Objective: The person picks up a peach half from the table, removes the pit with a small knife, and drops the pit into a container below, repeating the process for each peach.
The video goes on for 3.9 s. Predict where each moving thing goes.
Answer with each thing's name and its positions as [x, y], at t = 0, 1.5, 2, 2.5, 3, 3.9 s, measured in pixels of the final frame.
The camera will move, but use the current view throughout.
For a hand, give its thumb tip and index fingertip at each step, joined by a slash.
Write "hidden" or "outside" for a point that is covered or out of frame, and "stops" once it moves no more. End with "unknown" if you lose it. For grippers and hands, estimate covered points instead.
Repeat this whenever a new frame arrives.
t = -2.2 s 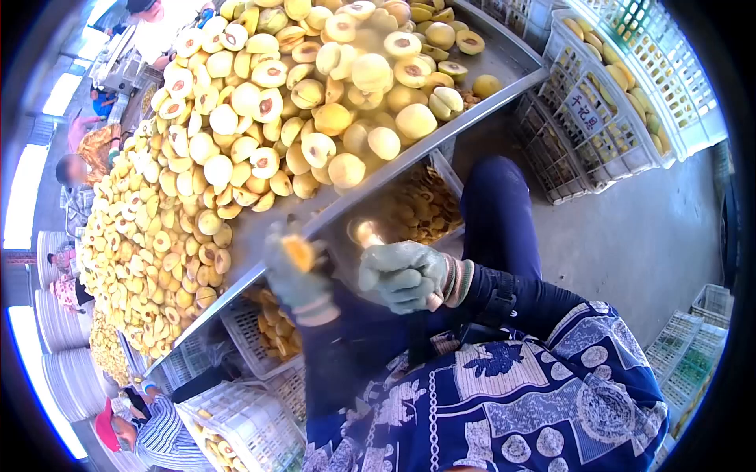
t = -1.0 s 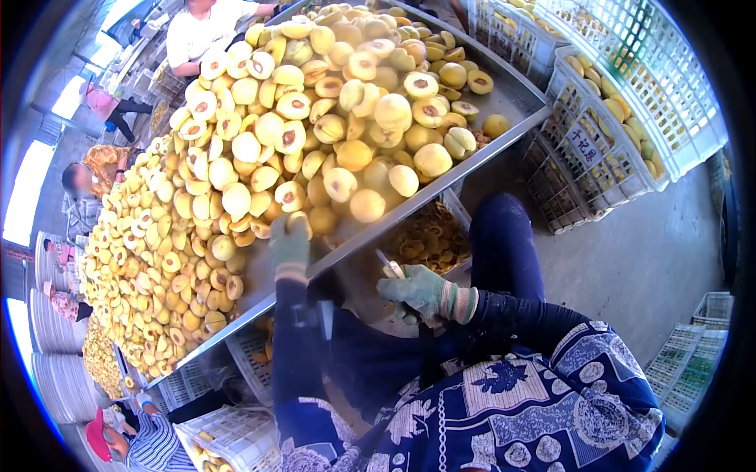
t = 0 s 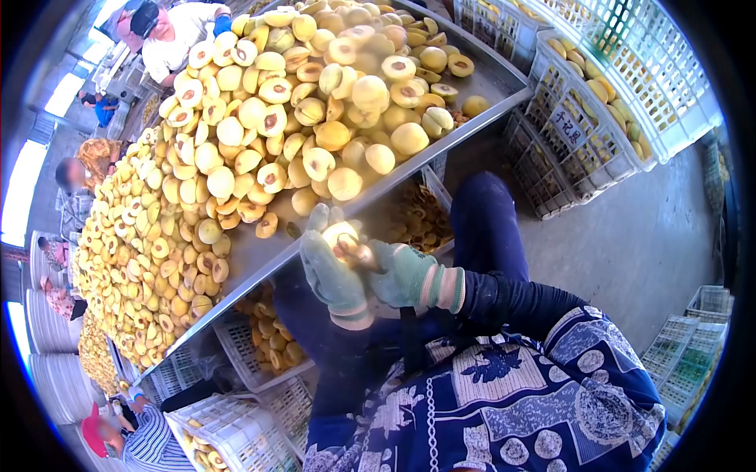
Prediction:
small pitting knife: [363, 255] [368, 251] [368, 267] [371, 274] [380, 275] [361, 249]
yellow peach half: [341, 242] [346, 246] [352, 254] [359, 256] [366, 261] [316, 249]
left hand: [304, 235]/[319, 209] [311, 231]/[332, 207] [317, 243]/[336, 220] [332, 244]/[345, 226] [341, 238]/[366, 231] [294, 238]/[295, 225]
right hand: [355, 267]/[352, 254] [363, 266]/[369, 255] [363, 280]/[359, 271] [370, 300]/[368, 303] [383, 300]/[392, 312] [374, 258]/[375, 282]

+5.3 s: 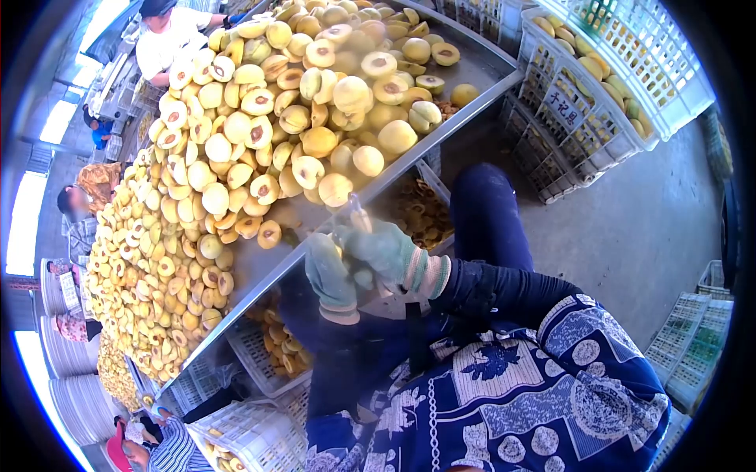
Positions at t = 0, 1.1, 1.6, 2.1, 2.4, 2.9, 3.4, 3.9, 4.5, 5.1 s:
small pitting knife: [359, 218] [380, 257] [381, 270] [375, 261] [374, 247] [375, 251] [347, 247] [365, 257] [370, 272] [369, 276]
yellow peach half: hidden [355, 257] [361, 267] [362, 244] [278, 280] hidden hidden hidden hidden hidden
yellow peach half: [269, 235] [269, 235] [269, 235] [269, 235] [269, 235] [270, 226] [321, 245] [343, 254] [354, 257] [358, 259]
left hand: [317, 236]/[339, 225] [336, 227]/[356, 226] [341, 233]/[371, 235] [360, 240]/[349, 218] [268, 267]/[256, 260] [277, 227]/[257, 227] [305, 238]/[320, 219] [310, 238]/[332, 217] [329, 243]/[346, 222] [329, 240]/[351, 224]
right hand: [339, 234]/[332, 238] [385, 271]/[380, 261] [382, 293]/[388, 292] [378, 270]/[379, 290] [369, 259]/[368, 277] [365, 266]/[372, 276] [342, 267]/[341, 246] [363, 276]/[358, 255] [370, 299]/[376, 296] [368, 289]/[371, 307]

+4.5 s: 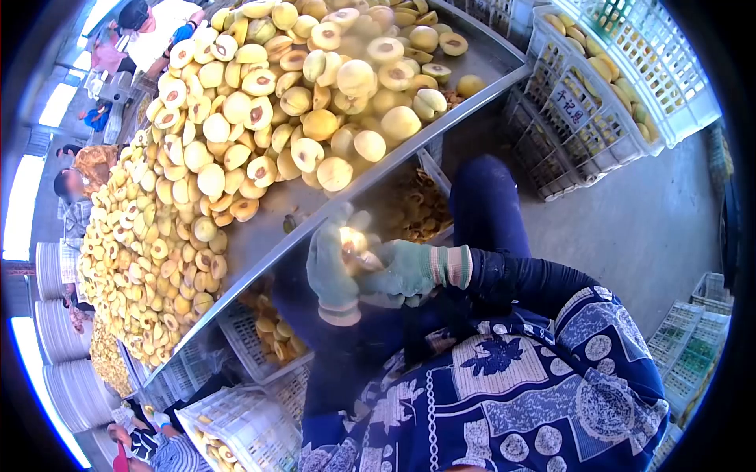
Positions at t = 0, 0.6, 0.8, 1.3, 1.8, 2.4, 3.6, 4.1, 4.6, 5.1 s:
small pitting knife: [367, 260] [367, 264] [364, 264] [362, 245] [362, 223] [308, 240] [359, 261] [364, 260] [371, 258] [378, 266]
yellow peach half: [352, 243] [357, 245] [356, 248] [307, 250] hidden hidden hidden hidden hidden hidden
yellow peach half: [243, 209] [243, 209] [243, 209] [243, 209] [244, 207] [284, 243] [345, 243] [351, 241] [358, 248] [367, 260]
left hand: [326, 227]/[345, 207] [326, 225]/[350, 209] [324, 221]/[347, 210] [310, 234]/[286, 222] [240, 214]/[235, 221] [260, 233]/[271, 221] [317, 226]/[340, 218] [320, 225]/[345, 219] [329, 221]/[358, 217] [348, 232]/[370, 224]
right hand: [367, 287]/[373, 284] [364, 277]/[367, 295] [362, 288]/[372, 301] [365, 254]/[362, 276] [351, 236]/[358, 249] [303, 257]/[307, 249] [353, 272]/[362, 285] [367, 280]/[364, 283] [369, 280]/[375, 278] [381, 291]/[393, 299]

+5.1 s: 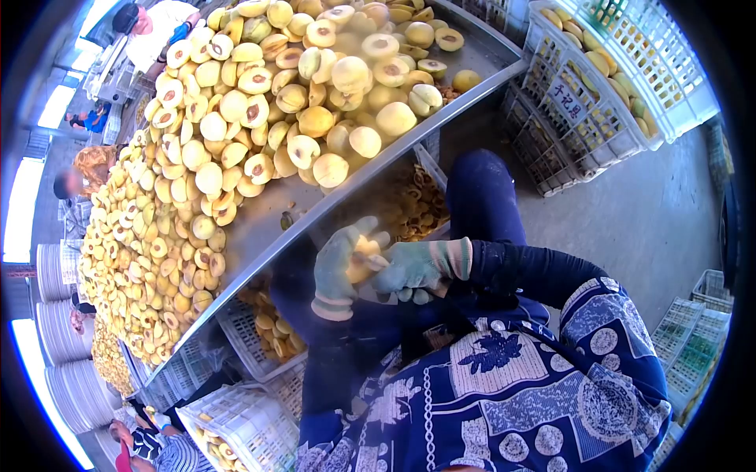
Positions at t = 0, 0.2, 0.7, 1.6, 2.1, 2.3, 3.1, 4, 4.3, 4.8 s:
small pitting knife: [373, 262] [372, 259] [380, 253] [363, 264] [359, 212] [346, 228] [313, 238] [353, 242] [362, 229] [363, 240]
yellow peach half: hidden hidden hidden hidden hidden hidden [270, 225] [341, 224] [301, 241] hidden
left hand: [343, 228]/[365, 220] [355, 231]/[364, 215] [343, 231]/[358, 218] [358, 236]/[346, 214] [224, 273]/[207, 272] [214, 211]/[188, 202] [239, 224]/[268, 192] [309, 213]/[324, 187] [271, 231]/[290, 211] [248, 246]/[235, 251]
right hand: [376, 286]/[389, 295] [370, 279]/[383, 295] [368, 274]/[391, 280] [368, 268]/[364, 285] [350, 227]/[350, 241] [338, 245]/[350, 254] [307, 257]/[313, 248] [359, 256]/[367, 274] [370, 243]/[366, 267] [358, 255]/[369, 267]

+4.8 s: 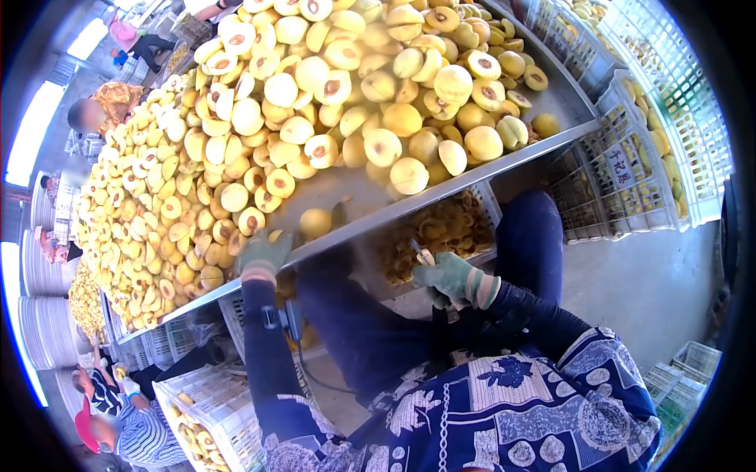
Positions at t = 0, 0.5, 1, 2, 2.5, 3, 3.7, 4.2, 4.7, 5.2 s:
small pitting knife: [424, 256] [385, 265] [422, 258] [423, 278] [429, 282] [457, 251] [434, 237] [408, 256] [425, 266] [420, 275]
yellow peach half: [276, 238] [305, 240] [396, 251] [397, 259] [405, 259] [357, 268] hidden hidden hidden hidden
yellow peach half: [315, 222] [315, 222] [315, 222] [315, 222] [315, 222] [315, 222] [305, 211] [386, 247] [404, 259] [407, 266]
left hand: [285, 232]/[265, 233] [272, 238]/[298, 206] [373, 238]/[390, 207] [378, 246]/[399, 224] [388, 243]/[407, 222] [365, 254]/[342, 230] [307, 201]/[298, 194] [351, 227]/[377, 197] [375, 240]/[394, 210] [381, 243]/[399, 224]
right hand: [417, 270]/[423, 284] [381, 284]/[386, 288] [417, 273]/[417, 254] [424, 300]/[421, 302] [430, 308]/[434, 323] [453, 261]/[453, 284] [421, 251]/[425, 264] [400, 269]/[396, 253] [418, 284]/[411, 276] [415, 292]/[413, 282]

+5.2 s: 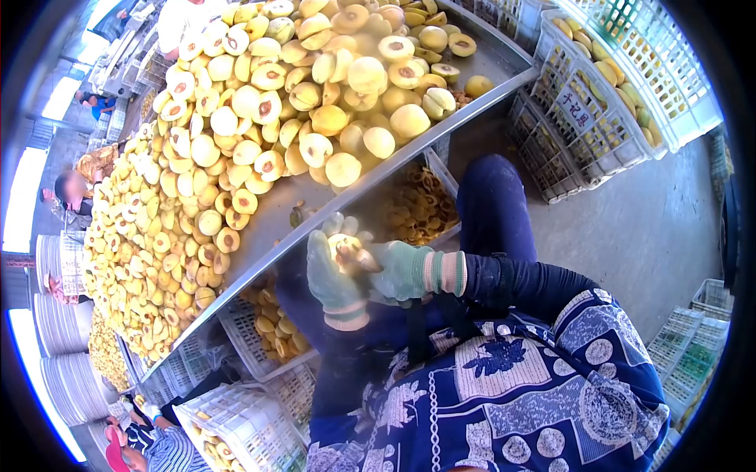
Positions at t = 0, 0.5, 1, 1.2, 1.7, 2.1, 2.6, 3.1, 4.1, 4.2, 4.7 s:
small pitting knife: [363, 258] [363, 259] [367, 264] [364, 265] [369, 265] [363, 251] [404, 249] hidden hidden hidden [391, 173]
yellow peach half: [344, 251] [347, 252] [352, 255] [349, 253] [360, 255] [356, 234] [241, 310] hidden hidden hidden hidden
left hand: [311, 234]/[333, 215] [314, 234]/[333, 212] [327, 231]/[350, 222] [325, 231]/[344, 220] [335, 228]/[357, 220] [325, 218]/[336, 201] [218, 302]/[216, 293] unknown
right hand: [358, 274]/[361, 266] [361, 273]/[363, 271] [372, 286]/[382, 293] [373, 290]/[381, 296] [373, 289]/[383, 301] [373, 259]/[367, 285] [410, 265]/[417, 262] [436, 300]/[439, 296] [426, 273]/[422, 272] [413, 263]/[414, 258] [380, 186]/[379, 184]

